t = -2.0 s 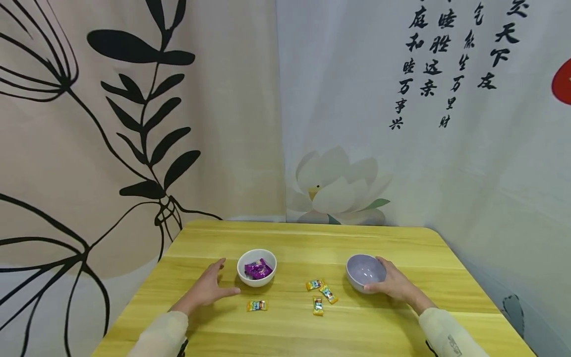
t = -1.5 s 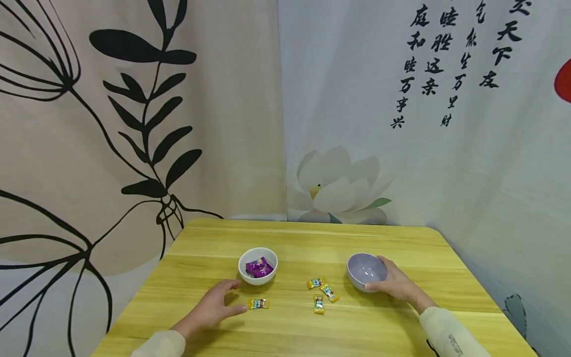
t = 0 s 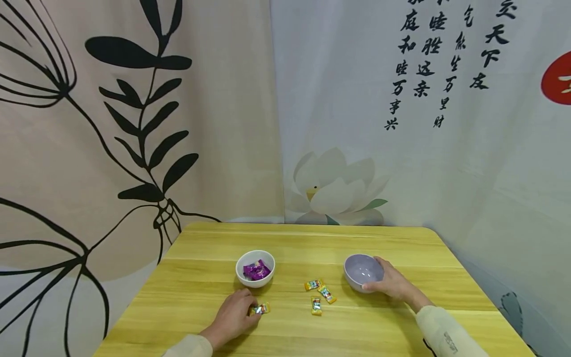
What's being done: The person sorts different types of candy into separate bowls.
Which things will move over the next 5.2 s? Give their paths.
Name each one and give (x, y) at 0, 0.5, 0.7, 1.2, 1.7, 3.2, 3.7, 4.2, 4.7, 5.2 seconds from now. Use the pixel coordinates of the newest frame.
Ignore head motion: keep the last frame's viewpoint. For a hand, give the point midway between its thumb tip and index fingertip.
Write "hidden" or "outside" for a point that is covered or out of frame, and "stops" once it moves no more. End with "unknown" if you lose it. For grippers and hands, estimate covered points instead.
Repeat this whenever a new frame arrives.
yellow wrapped candy: (260, 309) (268, 310) (275, 309) (299, 292) (336, 263) (363, 279) stops
left hand: (253, 311) (262, 311) (269, 310) (296, 294) (330, 266) (313, 268) (306, 283) (307, 285) (307, 284) (303, 280)

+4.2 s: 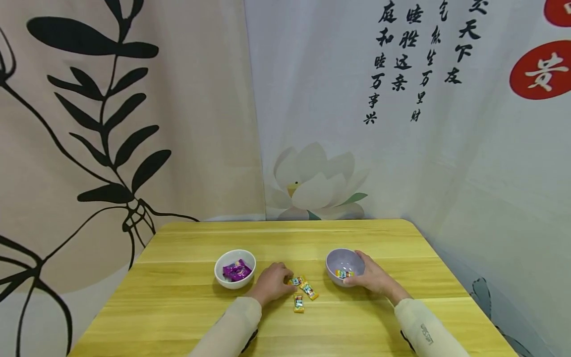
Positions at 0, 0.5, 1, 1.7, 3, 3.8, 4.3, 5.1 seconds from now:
yellow wrapped candy: (296, 281) (295, 280) (292, 276) (293, 269) (313, 249) (340, 249) (343, 270) (343, 270)
left hand: (289, 283) (289, 282) (285, 278) (289, 271) (310, 252) (336, 252) (328, 247) (307, 259)

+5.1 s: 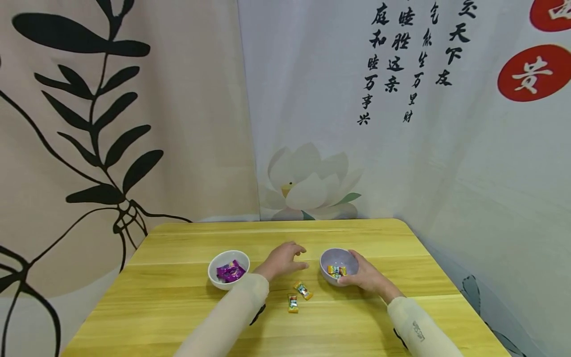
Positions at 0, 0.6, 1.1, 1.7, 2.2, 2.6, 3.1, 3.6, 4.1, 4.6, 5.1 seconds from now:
yellow wrapped candy: (303, 291) (303, 291) (303, 291) (304, 289) (304, 288) (301, 281) (299, 266) (307, 255) (327, 249) (332, 268) (332, 268)
left hand: (302, 259) (298, 281) (300, 287) (299, 289) (298, 288) (296, 283) (297, 270) (305, 258) (322, 252) (329, 249) (313, 252)

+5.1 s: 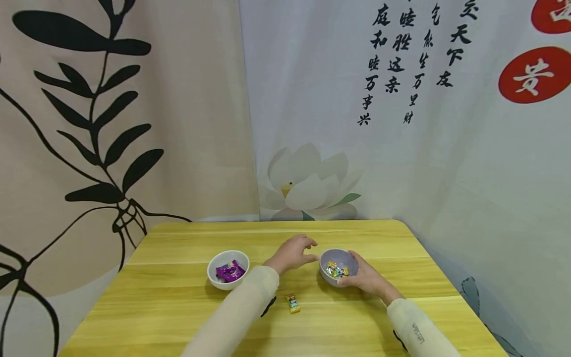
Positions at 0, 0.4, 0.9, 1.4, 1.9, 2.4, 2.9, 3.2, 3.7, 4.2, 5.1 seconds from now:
yellow wrapped candy: (294, 303) (294, 303) (294, 303) (294, 303) (294, 303) (294, 301) (293, 298) (293, 297) (292, 294) (293, 281) (308, 259)
left hand: (312, 252) (300, 261) (291, 279) (289, 295) (288, 299) (287, 302) (285, 299) (285, 299) (284, 296) (287, 285) (303, 262)

